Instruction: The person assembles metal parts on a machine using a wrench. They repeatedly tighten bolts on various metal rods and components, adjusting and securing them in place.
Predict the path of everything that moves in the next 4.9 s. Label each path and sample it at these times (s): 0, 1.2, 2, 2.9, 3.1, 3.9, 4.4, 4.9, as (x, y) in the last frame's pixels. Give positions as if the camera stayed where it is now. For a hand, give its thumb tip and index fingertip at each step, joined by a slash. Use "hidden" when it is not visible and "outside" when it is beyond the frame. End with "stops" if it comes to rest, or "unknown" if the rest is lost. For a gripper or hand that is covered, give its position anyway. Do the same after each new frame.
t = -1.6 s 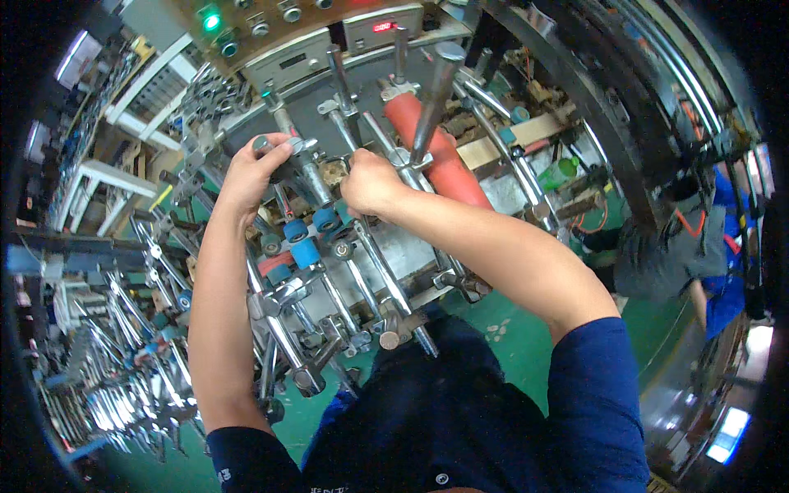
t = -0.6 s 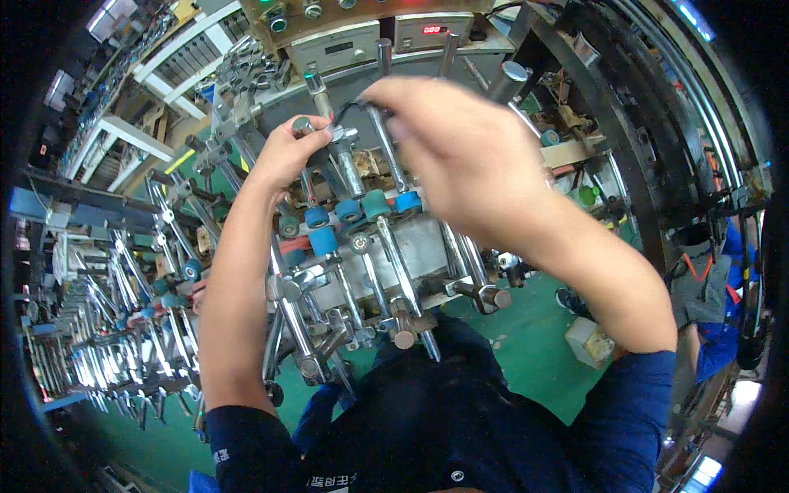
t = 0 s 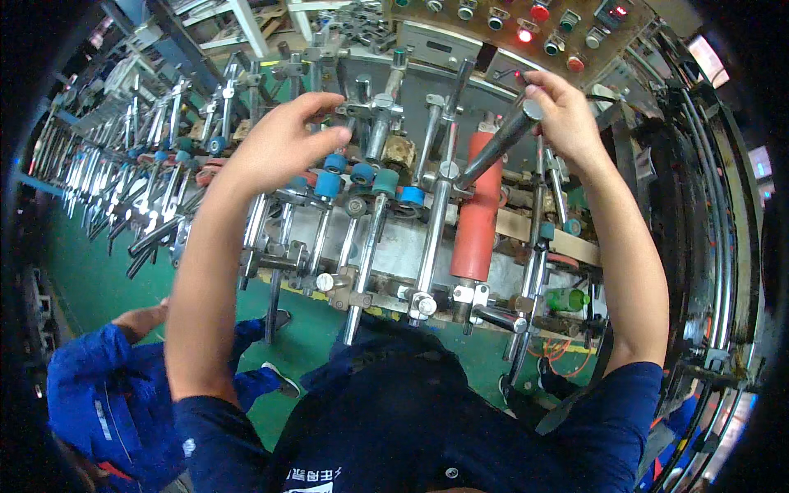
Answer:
black L-shaped hex wrench: (510, 74) (400, 92) (391, 94) (403, 89) (406, 93) (397, 99) stops
steel roller rod with clamp block: (360, 104) (360, 104) (360, 104) (360, 104) (360, 104) (369, 112) stops
left hand: (335, 136)/(331, 106) (371, 287)/(362, 262) (373, 286)/(377, 275) (408, 168)/(359, 129) (408, 165)/(362, 131) (378, 150)/(373, 147) (380, 150)/(377, 149) (383, 137)/(383, 135)
right hand: (522, 85)/(516, 77) (409, 94)/(401, 93) (410, 86)/(415, 91) (407, 87)/(426, 89) (407, 90)/(428, 93) (401, 100)/(420, 114) stops

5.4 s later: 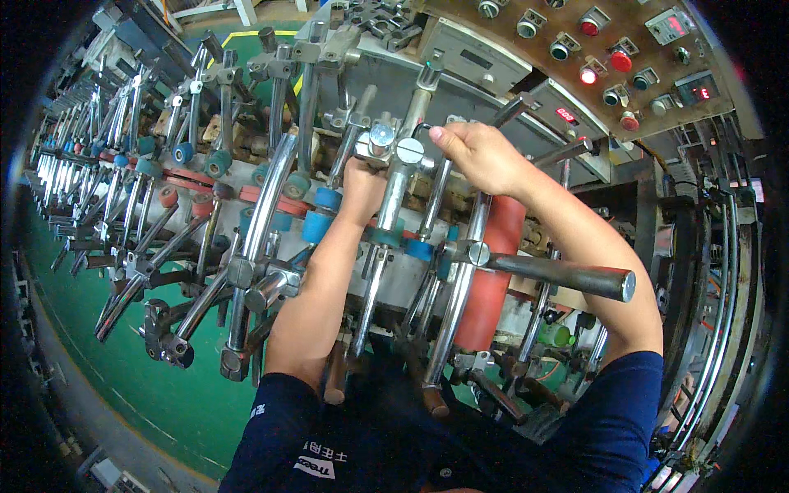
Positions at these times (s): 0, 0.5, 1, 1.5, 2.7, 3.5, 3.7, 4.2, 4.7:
black L-shaped hex wrench: (423, 127) (424, 128) (424, 124) (437, 125) (401, 110) (425, 106) (418, 112) (398, 113) (401, 116)
left hand: (392, 161)/(393, 152) (395, 163)/(394, 153) (390, 164)/(391, 152) (399, 165)/(398, 144) (372, 205)/(352, 173) (377, 232)/(354, 193) (384, 222)/(353, 171) (402, 157)/(372, 125) (403, 161)/(373, 123)
right hand: (432, 131)/(450, 152) (433, 129)/(462, 148) (430, 125)/(473, 144) (442, 127)/(473, 140) (422, 119)/(432, 125) (446, 127)/(446, 126) (436, 126)/(433, 118) (421, 127)/(416, 119) (418, 120)/(419, 118)

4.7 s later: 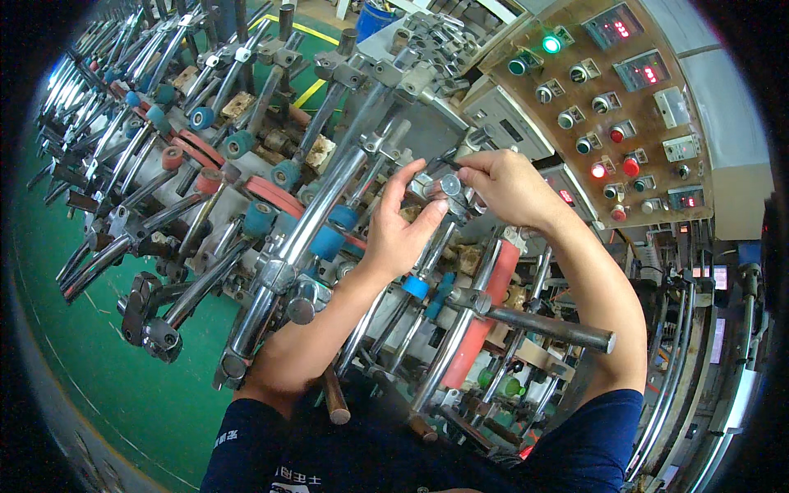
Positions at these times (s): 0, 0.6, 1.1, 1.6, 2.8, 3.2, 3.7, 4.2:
left hand: (439, 205)/(422, 162) (437, 202)/(424, 164) (438, 204)/(422, 163) (438, 206)/(422, 166) (443, 208)/(424, 165) (439, 205)/(422, 165) (432, 204)/(419, 163) (419, 221)/(401, 173)
right hand: (465, 174)/(461, 171) (462, 169)/(462, 166) (460, 179)/(454, 167) (457, 183)/(448, 172) (476, 181)/(476, 180) (463, 185)/(457, 172) (457, 184)/(442, 168) (455, 183)/(442, 168)

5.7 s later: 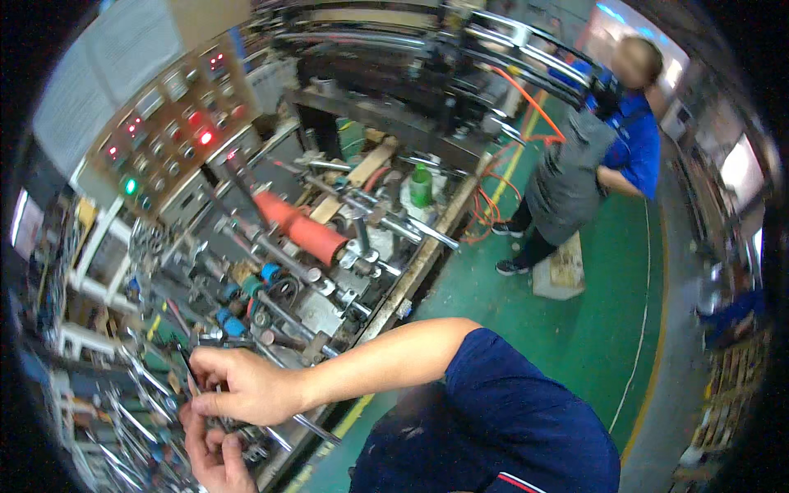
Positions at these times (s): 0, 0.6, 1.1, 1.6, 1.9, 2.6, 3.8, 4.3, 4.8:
black L-shaped hex wrench: (189, 370) (199, 295) (209, 255) (209, 262) (210, 262) (208, 249) (203, 265) (186, 271) (181, 278)
left hand: (225, 439)/(202, 417) (159, 373)/(154, 367) (172, 264)/(172, 251) (179, 248)/(195, 259) (178, 251)/(194, 257) (204, 275)/(191, 274) (206, 291)/(189, 268) stops
right hand: (196, 413)/(201, 395) (196, 373)/(188, 360) (201, 259)/(204, 262) (205, 254)/(205, 256) (205, 250)/(206, 253) (205, 217)/(201, 233) (201, 243)/(203, 257) (183, 253)/(194, 255) (174, 264)/(186, 262)

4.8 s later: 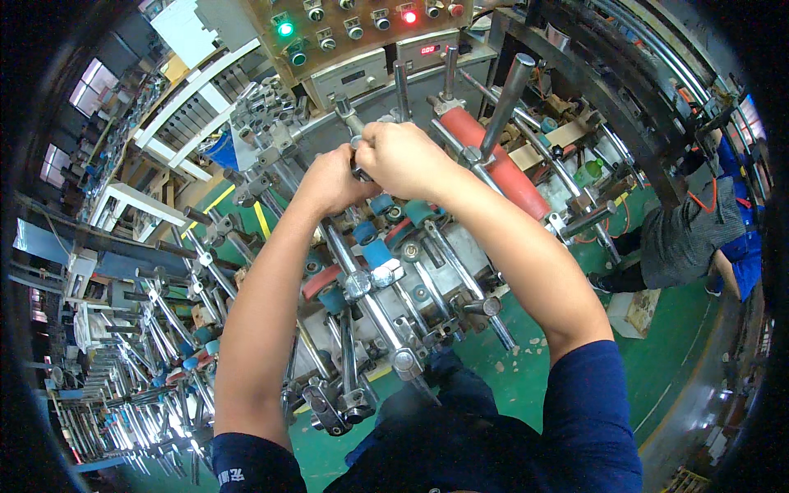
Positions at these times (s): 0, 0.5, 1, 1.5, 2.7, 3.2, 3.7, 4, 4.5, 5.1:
left hand: (375, 190)/(358, 160) (365, 186)/(355, 163) (370, 184)/(372, 152) (340, 171)/(351, 158) (379, 189)/(380, 184) (382, 198)/(374, 197) (390, 184)/(379, 191) (387, 185)/(377, 192) (377, 184)/(367, 198) (390, 184)/(383, 191)
right hand: (358, 149)/(369, 152) (347, 160)/(361, 154) (318, 159)/(318, 157) (330, 151)/(324, 136) (273, 215)/(292, 219) (272, 212)/(294, 208) (276, 208)/(294, 209) (280, 202)/(302, 204) (279, 196)/(301, 201) (276, 231)/(292, 222)

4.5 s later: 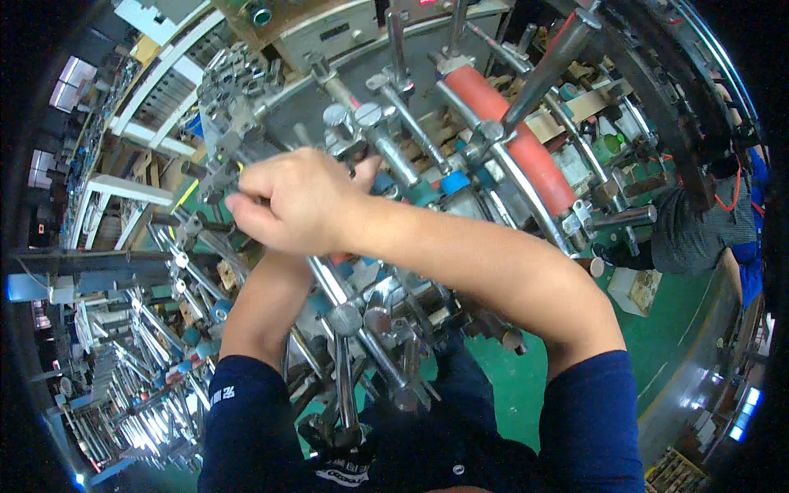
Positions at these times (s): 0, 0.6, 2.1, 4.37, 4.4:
black L-shaped hex wrench: (349, 169) (348, 171) (386, 154) (339, 156) (342, 156)
steel roller rod with clamp block: (339, 126) (342, 126) (363, 121) (354, 142) (355, 141)
left hand: (369, 162)/(358, 177) (386, 164)/(377, 171) (394, 153)/(388, 141) (384, 168)/(377, 139) (383, 165)/(380, 136)
right hand: (237, 205)/(268, 205) (241, 246)/(262, 228) (430, 52)/(436, 90) (322, 75)/(320, 116) (320, 67)/(317, 119)

